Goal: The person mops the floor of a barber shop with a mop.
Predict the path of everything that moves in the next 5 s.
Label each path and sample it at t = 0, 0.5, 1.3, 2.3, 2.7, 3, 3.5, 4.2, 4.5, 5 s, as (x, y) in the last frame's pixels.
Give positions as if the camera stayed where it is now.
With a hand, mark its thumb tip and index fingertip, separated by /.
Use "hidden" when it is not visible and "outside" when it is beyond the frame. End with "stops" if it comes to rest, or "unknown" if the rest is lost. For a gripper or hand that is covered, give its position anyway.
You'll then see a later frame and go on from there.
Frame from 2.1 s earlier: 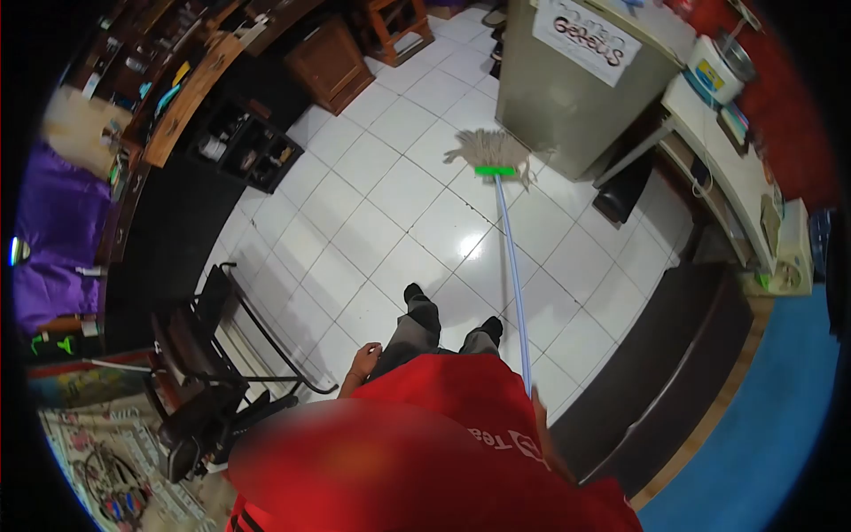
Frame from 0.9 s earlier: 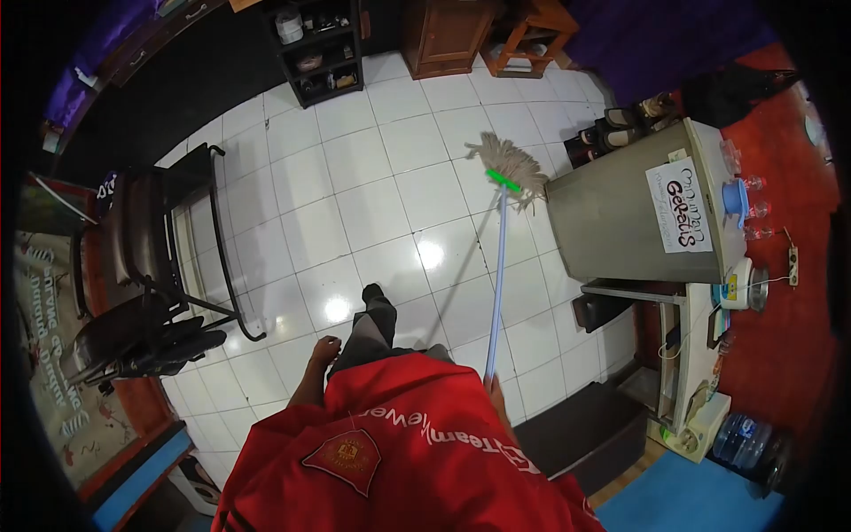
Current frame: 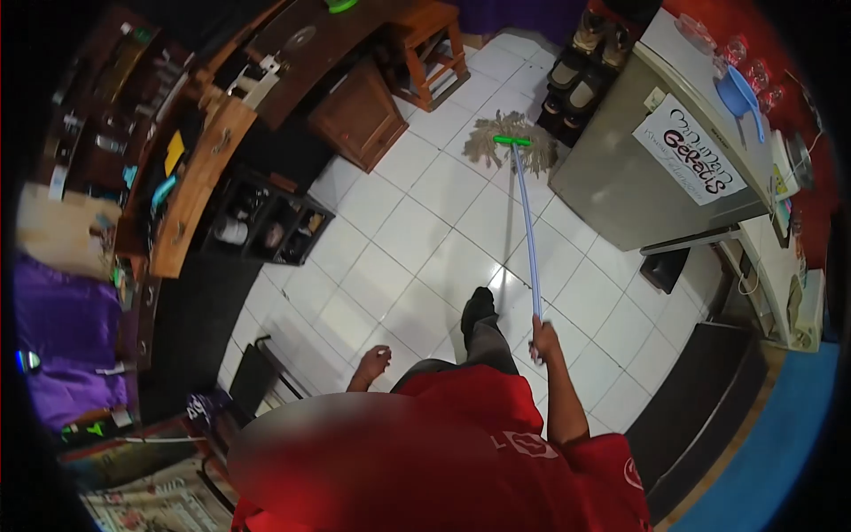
string mop with green clamp and blue handle: (527, 213) (495, 223) (436, 159) (344, 222) (324, 169) (313, 215) (290, 214) (300, 241) (307, 250) (310, 263)
left hand: (389, 352)/(390, 350) (365, 345)/(365, 336) (341, 250)/(348, 243) (352, 293)/(353, 290) (330, 218)/(339, 209) (325, 279)/(332, 269) (319, 236)/(320, 231) (333, 294)/(336, 292) (333, 290)/(336, 288) (348, 283)/(350, 281)
right hand: (536, 316)/(537, 331) (512, 407)/(519, 392) (414, 259)/(430, 253) (300, 327)/(300, 336) (287, 239)/(296, 248) (241, 333)/(255, 344) (275, 244)/(272, 270) (191, 345)/(206, 354) (232, 397)/(243, 385) (249, 397)/(231, 386)

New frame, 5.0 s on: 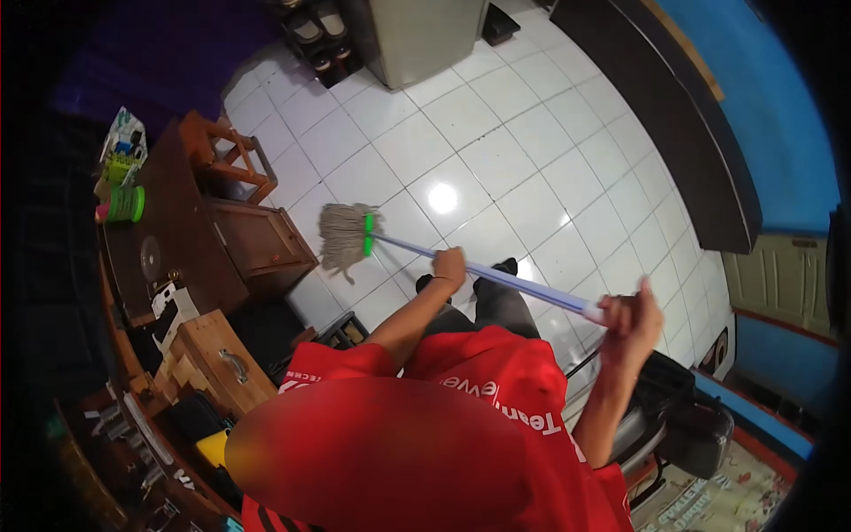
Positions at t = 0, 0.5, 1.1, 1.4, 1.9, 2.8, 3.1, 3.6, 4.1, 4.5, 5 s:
string mop with green clamp and blue handle: (445, 259) (542, 280) (551, 239) (653, 271) (589, 209) (639, 168) (612, 130) (719, 202) (674, 141) (723, 161) (654, 87)
left hand: (458, 262)/(456, 260) (538, 294)/(538, 293) (504, 248)/(505, 238) (621, 303)/(622, 294) (549, 232)/(542, 203) (639, 216)/(636, 211) (575, 164)/(577, 155) (699, 233)/(699, 231) (639, 156)/(639, 147) (724, 204)/(724, 198) (627, 113)/(627, 115)
right hand: (650, 282)/(632, 324) (720, 382)/(700, 404) (668, 287)/(660, 309) (757, 371)/(744, 383) (672, 273)/(666, 276) (748, 271)/(739, 271) (696, 189)/(697, 201) (792, 278)/(788, 279) (716, 188)/(714, 192) (798, 229)/(795, 230) (725, 130)/(727, 134)

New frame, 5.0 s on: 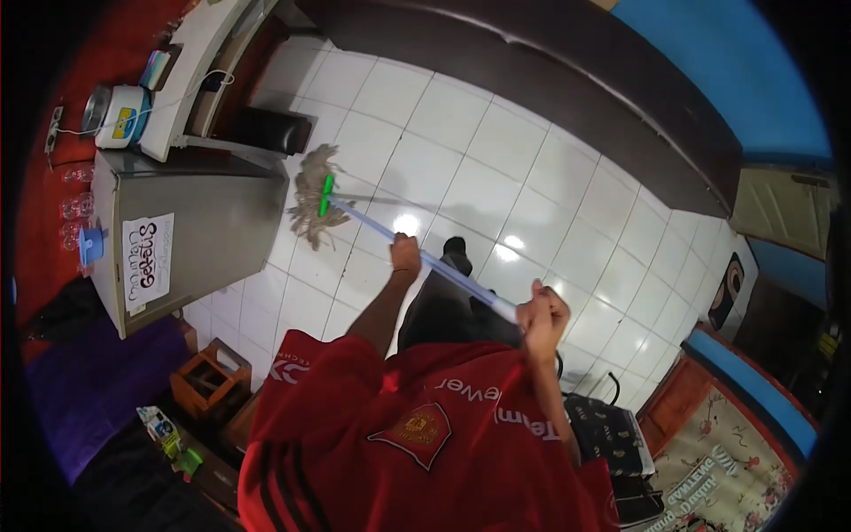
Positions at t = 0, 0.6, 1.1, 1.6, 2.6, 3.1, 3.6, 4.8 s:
string mop with green clamp and blue handle: (395, 238) (546, 230) (485, 127) (641, 136) (529, 58) (499, 35) (559, 71) (588, 160)
left hand: (412, 248)/(414, 248) (584, 283)/(583, 280) (476, 171)/(467, 149) (669, 208)/(669, 199) (629, 112)/(623, 106) (573, 71)/(562, 64) (670, 102)/(667, 101) (667, 153)/(665, 149)
right hand: (538, 289)/(534, 310) (770, 381)/(747, 401) (613, 174)/(608, 196) (798, 249)/(794, 255) (706, 103)/(704, 114) (631, 70)/(620, 64) (718, 114)/(710, 115) (736, 157)/(725, 150)

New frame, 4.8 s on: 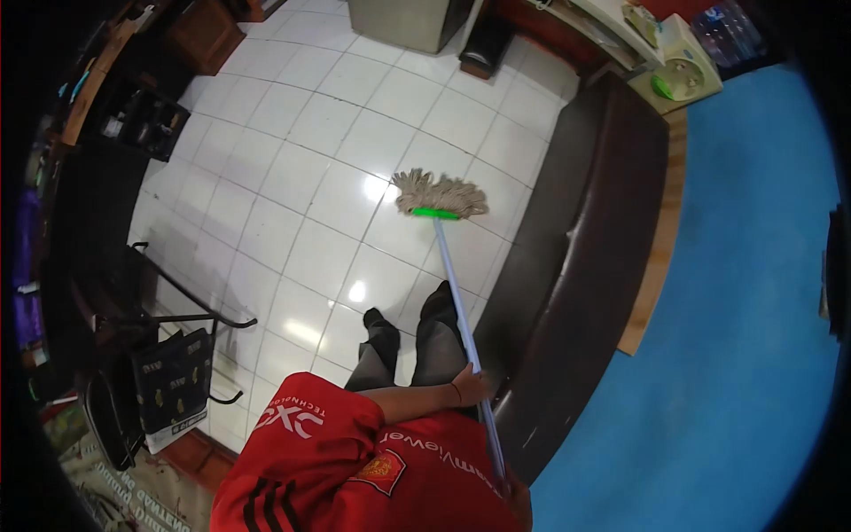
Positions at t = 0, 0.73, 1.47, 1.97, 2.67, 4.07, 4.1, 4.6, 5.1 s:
string mop with green clamp and blue handle: (456, 295) (457, 189) (408, 125) (391, 165) (343, 100) (287, 55) (285, 55) (297, 133) (265, 93)
left hand: (482, 395)/(486, 393) (474, 308)/(497, 298) (355, 325)/(348, 321) (336, 348)/(340, 349) (258, 249)/(262, 254) (241, 199)/(244, 208) (240, 199)/(243, 208) (228, 205)/(234, 212) (233, 227)/(233, 228)
right hand: (505, 475)/(507, 462) (508, 332)/(508, 314) (467, 212)/(468, 212) (490, 293)/(489, 290) (382, 162)/(395, 174) (319, 76)/(320, 86) (317, 76)/(318, 86) (359, 163)/(365, 169) (307, 135)/(321, 136)

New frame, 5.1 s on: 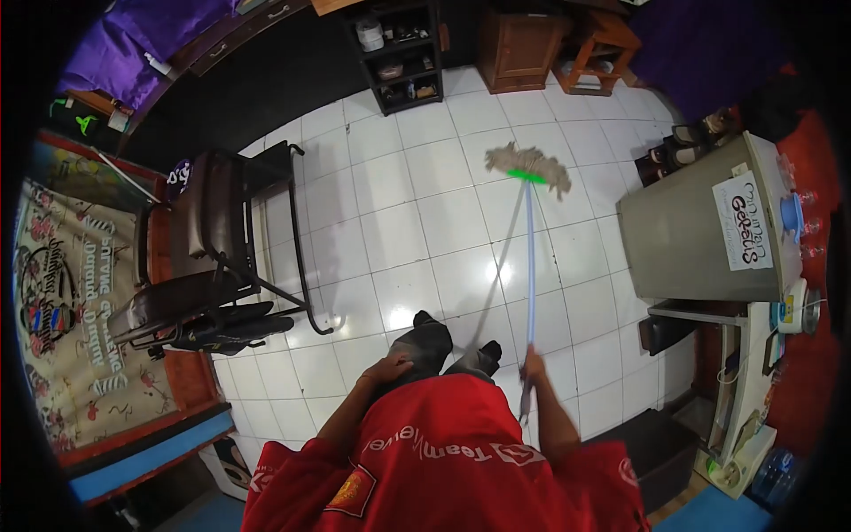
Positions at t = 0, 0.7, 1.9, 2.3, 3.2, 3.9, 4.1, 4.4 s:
string mop with green clamp and blue handle: (531, 253) (484, 243) (493, 177) (476, 158) (488, 94) (468, 69) (478, 75) (479, 126)
left hand: (410, 365)/(404, 349) (392, 305)/(393, 306) (387, 170)/(383, 177) (382, 147)/(375, 158) (354, 177)/(353, 185) (348, 188)/(346, 194) (350, 206)/(351, 205) (356, 186)/(360, 193)
right hand: (521, 349)/(526, 352) (512, 368)/(515, 370) (507, 331)/(514, 347) (496, 307)/(505, 324) (533, 167)/(531, 183) (470, 100)/(476, 114) (506, 117)/(508, 138) (528, 236)/(519, 241)

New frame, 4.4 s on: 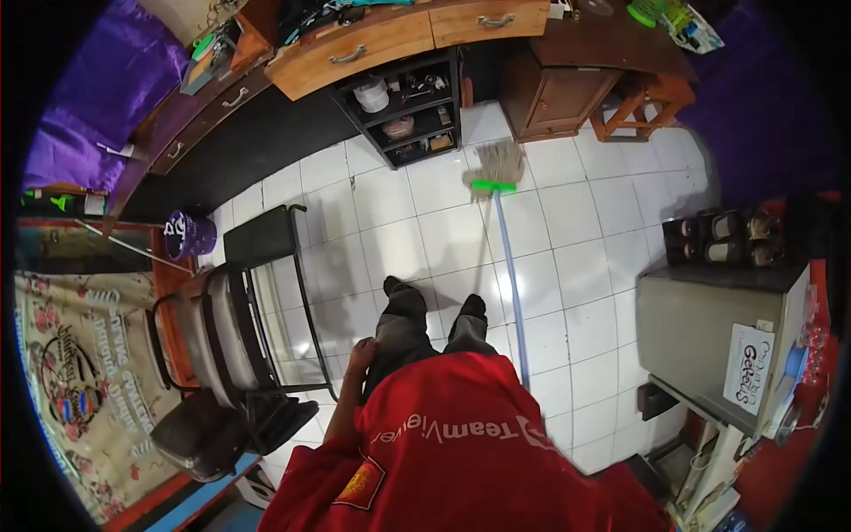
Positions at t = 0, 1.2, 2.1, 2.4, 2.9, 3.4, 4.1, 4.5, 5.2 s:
string mop with green clamp and blue handle: (508, 253) (465, 355) (467, 363) (471, 370) (486, 351) (474, 318) (489, 366) (475, 316) (418, 432)
left hand: (373, 342)/(377, 342) (372, 407)/(374, 402) (379, 439)/(380, 433) (380, 453)/(381, 448) (385, 467)/(383, 459) (386, 469)/(386, 466) (386, 478)/(388, 475) (385, 492)/(383, 488) (250, 443)/(239, 436)
right hand: (540, 406)/(532, 400) (493, 486)/(498, 488) (502, 476)/(509, 476) (509, 496)/(512, 492) (510, 457)/(515, 461) (487, 384)/(495, 368) (521, 492)/(519, 483) (484, 380)/(492, 380) (449, 515)/(459, 505)

